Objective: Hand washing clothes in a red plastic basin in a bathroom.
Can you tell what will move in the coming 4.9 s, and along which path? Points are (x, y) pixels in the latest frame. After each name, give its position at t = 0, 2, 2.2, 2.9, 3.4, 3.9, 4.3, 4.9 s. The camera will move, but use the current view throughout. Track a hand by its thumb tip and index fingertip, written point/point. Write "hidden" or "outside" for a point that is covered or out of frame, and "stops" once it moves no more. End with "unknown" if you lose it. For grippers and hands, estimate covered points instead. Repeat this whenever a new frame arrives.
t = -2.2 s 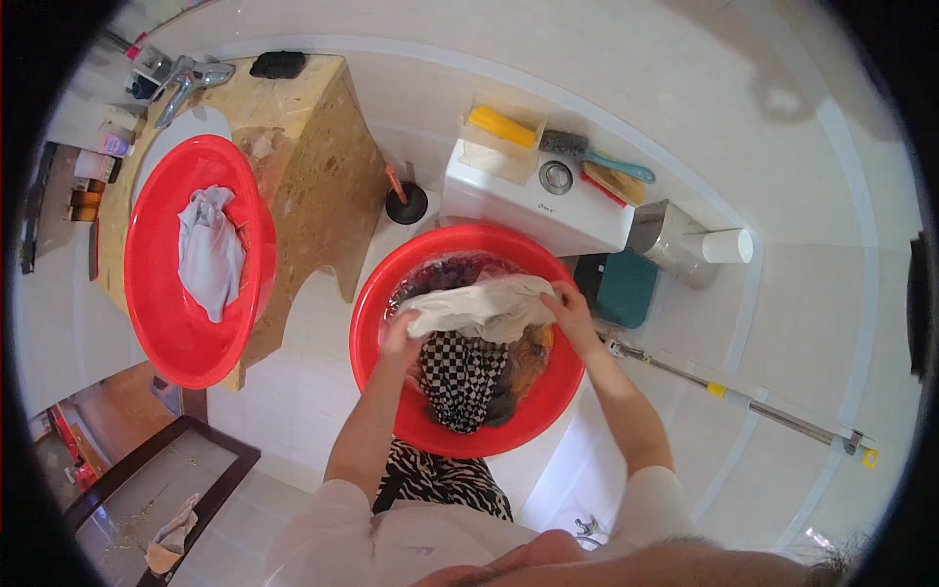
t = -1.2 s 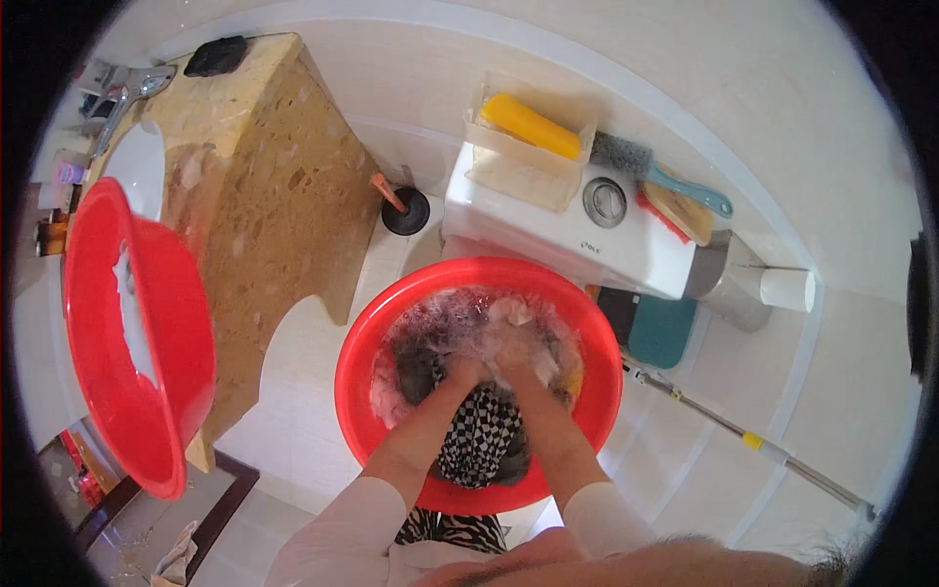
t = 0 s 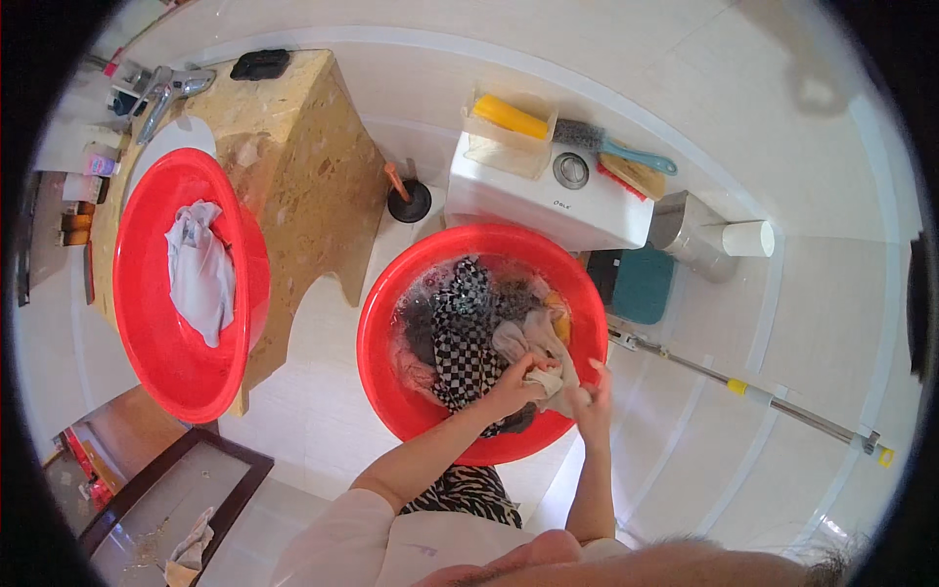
cream shirt with dark collar: (537, 357) (488, 306) (477, 300) (485, 312) (494, 304) (492, 327) (512, 332) (480, 295)
left hand: (545, 390)/(546, 373) (468, 323)/(462, 289) (479, 312)/(458, 280) (441, 323)/(423, 302) (471, 312)/(456, 308) (431, 308)/(435, 291) (414, 356)/(397, 356) (463, 302)/(452, 311)
right hand: (572, 385)/(582, 370) (506, 314)/(517, 286) (491, 297)/(500, 274) (543, 301)/(554, 291) (543, 307)/(554, 299) (558, 311)/(560, 301) (619, 345)/(633, 330) (497, 299)/(512, 285)

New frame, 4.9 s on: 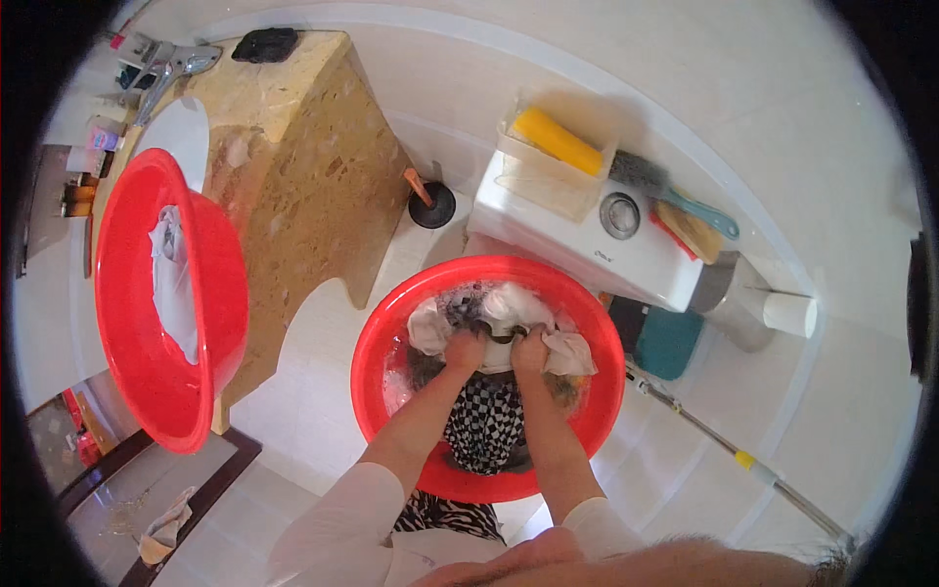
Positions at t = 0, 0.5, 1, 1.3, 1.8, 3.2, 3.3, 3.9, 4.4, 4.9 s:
cream shirt with dark collar: (502, 326) (491, 341) (520, 377) (530, 384) (521, 365) (546, 368) (548, 361) (518, 388) (521, 367) (529, 375)
left hand: (483, 332)/(469, 338) (477, 385)/(475, 372) (490, 447)/(503, 432) (497, 449)/(505, 430) (502, 401)/(507, 390) (528, 423)/(541, 394) (529, 421)/(543, 405) (408, 324)/(422, 314) (542, 441)/(542, 421) (476, 439)/(487, 410)
right hand: (519, 333)/(537, 320) (518, 347)/(527, 334) (602, 403)/(599, 391) (613, 419)/(610, 406) (508, 416)/(508, 399) (462, 417)/(469, 393) (470, 420)/(482, 396) (628, 512)/(629, 501) (520, 418)/(517, 399) (511, 385)/(514, 367)

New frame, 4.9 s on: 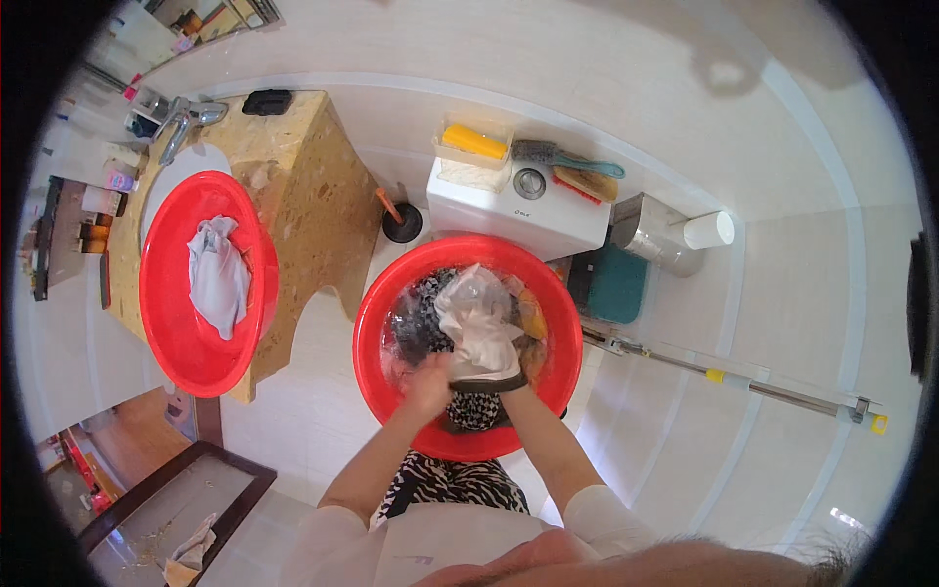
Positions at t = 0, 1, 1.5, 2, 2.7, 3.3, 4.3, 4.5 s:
cream shirt with dark collar: (478, 326) (497, 343) (489, 354) (468, 325) (482, 338) (502, 355) (460, 303) (470, 307)
left hand: (445, 387)/(449, 360) (534, 409)/(527, 397) (462, 329)/(455, 320) (384, 337)/(397, 330) (457, 371)/(444, 365) (418, 348)/(430, 334) (448, 293)/(439, 273) (458, 293)/(449, 267)
right hand: (466, 339)/(466, 325) (472, 335)/(467, 326) (461, 332)/(456, 326) (562, 326)/(567, 308) (505, 358)/(506, 348) (584, 397)/(602, 366) (466, 286)/(477, 272) (480, 298)/(485, 287)

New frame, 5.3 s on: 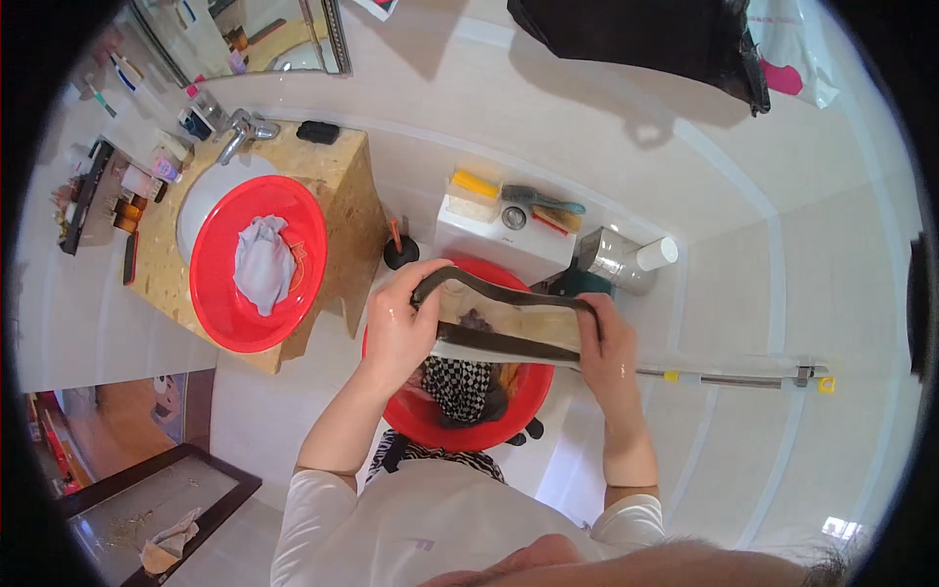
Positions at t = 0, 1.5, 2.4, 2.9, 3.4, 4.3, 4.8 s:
cream shirt with dark collar: (502, 318) (455, 315) (468, 321) (468, 325) (444, 336) (457, 321) (479, 304)
left hand: (436, 285)/(444, 264) (431, 307)/(440, 310) (463, 334)/(458, 315) (460, 322)/(454, 315) (405, 345)/(403, 328) (412, 345)/(416, 333) (426, 304)/(418, 295)
right hand: (586, 310)/(584, 299) (438, 313)/(438, 320) (471, 325)/(483, 311) (462, 323)/(467, 319) (482, 325)/(479, 307) (508, 348)/(503, 329) (556, 338)/(549, 315)

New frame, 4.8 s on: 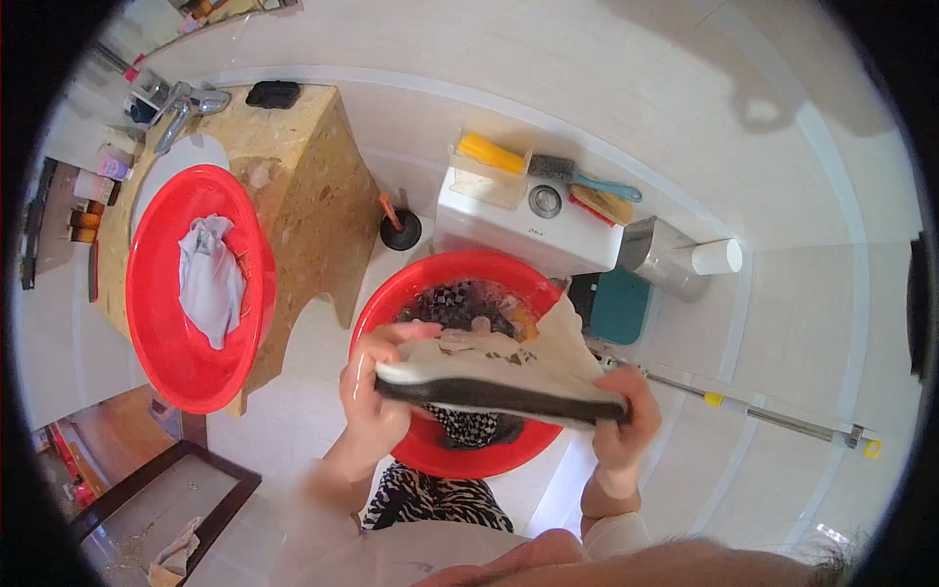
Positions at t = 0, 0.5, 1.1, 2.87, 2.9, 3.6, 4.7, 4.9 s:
cream shirt with dark collar: (499, 370) (456, 334) (474, 333) (456, 353) (459, 352) (453, 344) (479, 344) (465, 354)
left hand: (414, 368)/(398, 363) (442, 359)/(437, 339) (440, 373)/(434, 352) (444, 372)/(436, 355) (446, 369)/(439, 351) (442, 340)/(437, 320) (470, 367)/(467, 334) (457, 355)/(445, 338)
right hand: (608, 411)/(603, 383) (497, 353)/(493, 334) (515, 334)/(522, 324) (485, 338)/(493, 330) (484, 340)/(491, 334) (432, 357)/(440, 344) (488, 332)/(497, 311) (453, 372)/(455, 361)

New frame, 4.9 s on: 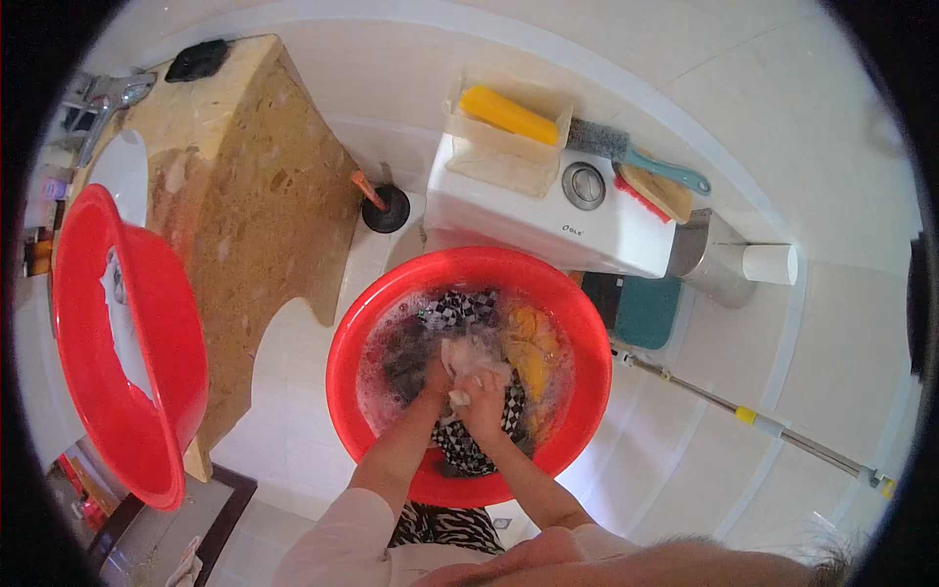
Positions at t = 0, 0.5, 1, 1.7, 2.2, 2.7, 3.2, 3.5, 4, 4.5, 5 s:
cream shirt with dark collar: (472, 362) (475, 342) (485, 371) (480, 333) (478, 327) (469, 331) (497, 345) (463, 346) (482, 357) (485, 333) (511, 329)
left hand: (463, 360)/(448, 338) (480, 359)/(468, 349) (492, 418)/(483, 391) (459, 336)/(461, 323) (462, 322)/(453, 303) (454, 361)/(454, 329) (461, 320)/(443, 314) (443, 335)/(428, 321) (418, 385)/(413, 379) (473, 340)/(459, 327) (487, 320)/(475, 312)
right hand: (460, 390)/(462, 378) (486, 308)/(488, 297) (508, 392)/(499, 388) (503, 344)/(517, 318) (494, 310)/(508, 291) (487, 328)/(493, 293) (460, 344)/(471, 345) (454, 323)/(455, 303) (563, 369)/(571, 360) (503, 326)/(510, 310) (498, 324)/(507, 310)

